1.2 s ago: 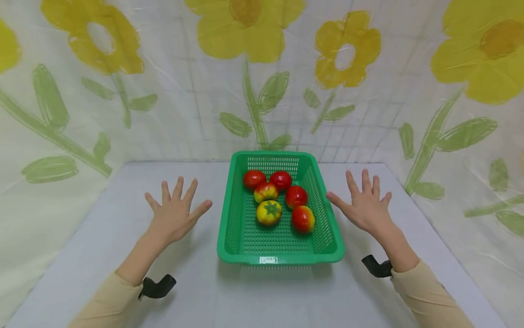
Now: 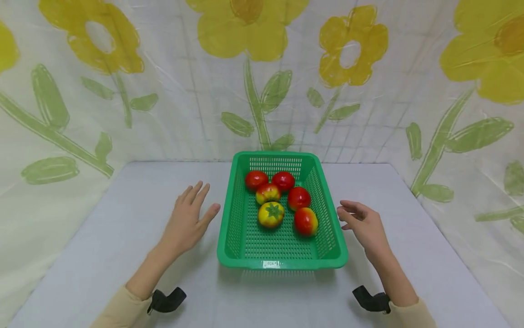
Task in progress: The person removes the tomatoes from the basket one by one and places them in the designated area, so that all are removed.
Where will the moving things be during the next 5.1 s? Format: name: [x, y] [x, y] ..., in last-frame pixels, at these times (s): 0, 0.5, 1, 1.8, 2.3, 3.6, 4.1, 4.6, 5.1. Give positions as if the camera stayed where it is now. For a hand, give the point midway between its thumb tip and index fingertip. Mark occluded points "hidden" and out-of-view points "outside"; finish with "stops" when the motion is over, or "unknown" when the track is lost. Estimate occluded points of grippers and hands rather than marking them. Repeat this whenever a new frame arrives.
yellow-red tomato with green calyx: [271, 215] [271, 215] [271, 215] [270, 213] [273, 226] [283, 234] [281, 231] [282, 226] [281, 213]
left hand: [210, 196] [233, 194] [266, 202] [275, 213] [273, 220] [282, 234] [282, 232] [284, 229] [280, 215]
right hand: [336, 206] [331, 214] stops

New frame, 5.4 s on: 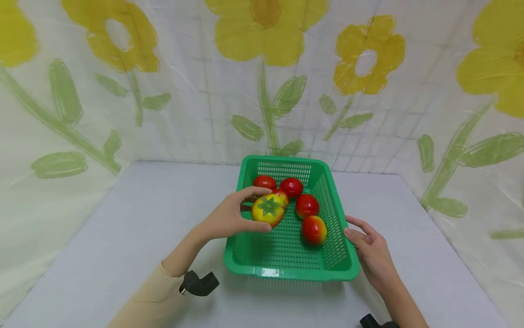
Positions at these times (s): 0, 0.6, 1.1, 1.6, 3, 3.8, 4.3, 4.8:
yellow-red tomato with green calyx: [269, 210] [224, 191] [199, 182] [191, 184] [198, 197] stops
left hand: [267, 210] [222, 192] [198, 181] [188, 182] [195, 195] stops

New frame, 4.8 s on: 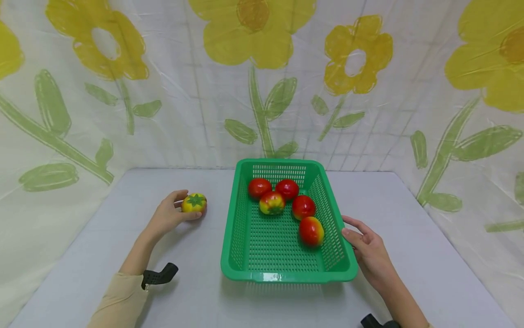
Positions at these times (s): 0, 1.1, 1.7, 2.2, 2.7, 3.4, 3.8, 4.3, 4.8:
left hand: [190, 203] [187, 196] [195, 193] [210, 194] [255, 213] [306, 222] [312, 216] [317, 214] [315, 221]

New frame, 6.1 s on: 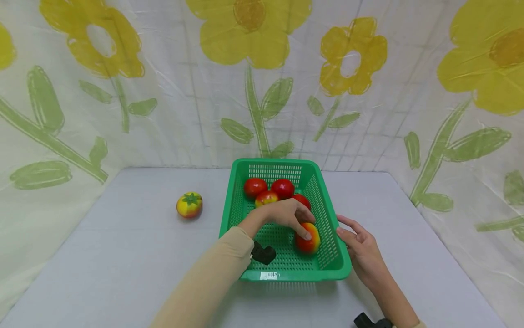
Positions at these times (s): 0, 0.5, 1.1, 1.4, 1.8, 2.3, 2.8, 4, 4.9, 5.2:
red-yellow tomato with green calyx: [307, 238] [307, 238] [307, 239] [306, 237] [307, 237] [309, 235] [310, 233] [306, 221] [282, 207] [262, 199]
left hand: [310, 229] [309, 229] [308, 231] [308, 231] [309, 232] [310, 231] [312, 230] [306, 219] [280, 204] [253, 195]

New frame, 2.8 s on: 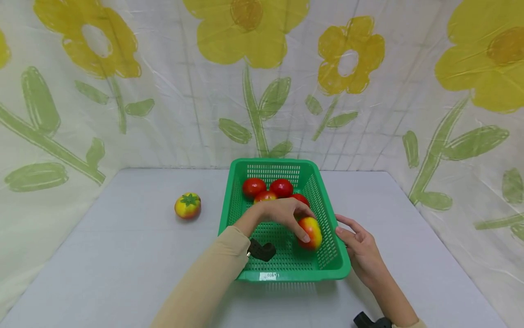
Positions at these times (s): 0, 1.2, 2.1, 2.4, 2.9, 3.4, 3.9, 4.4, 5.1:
red-yellow tomato with green calyx: [309, 233] [304, 221] [280, 207] [260, 199] [198, 191] [161, 193] [156, 202] [158, 210] [157, 211]
left hand: [310, 230] [305, 219] [278, 205] [252, 195] [192, 188] [153, 190] [151, 199] [154, 207] [156, 207]

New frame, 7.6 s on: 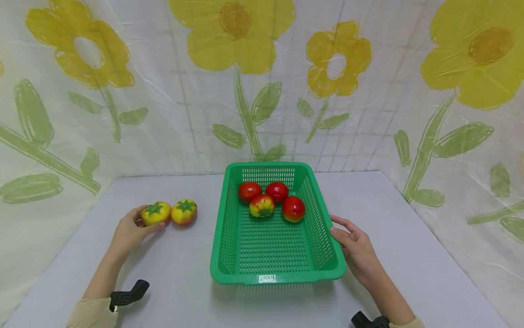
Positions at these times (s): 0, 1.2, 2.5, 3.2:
left hand: [152, 215] [151, 211] [176, 197] [222, 186]

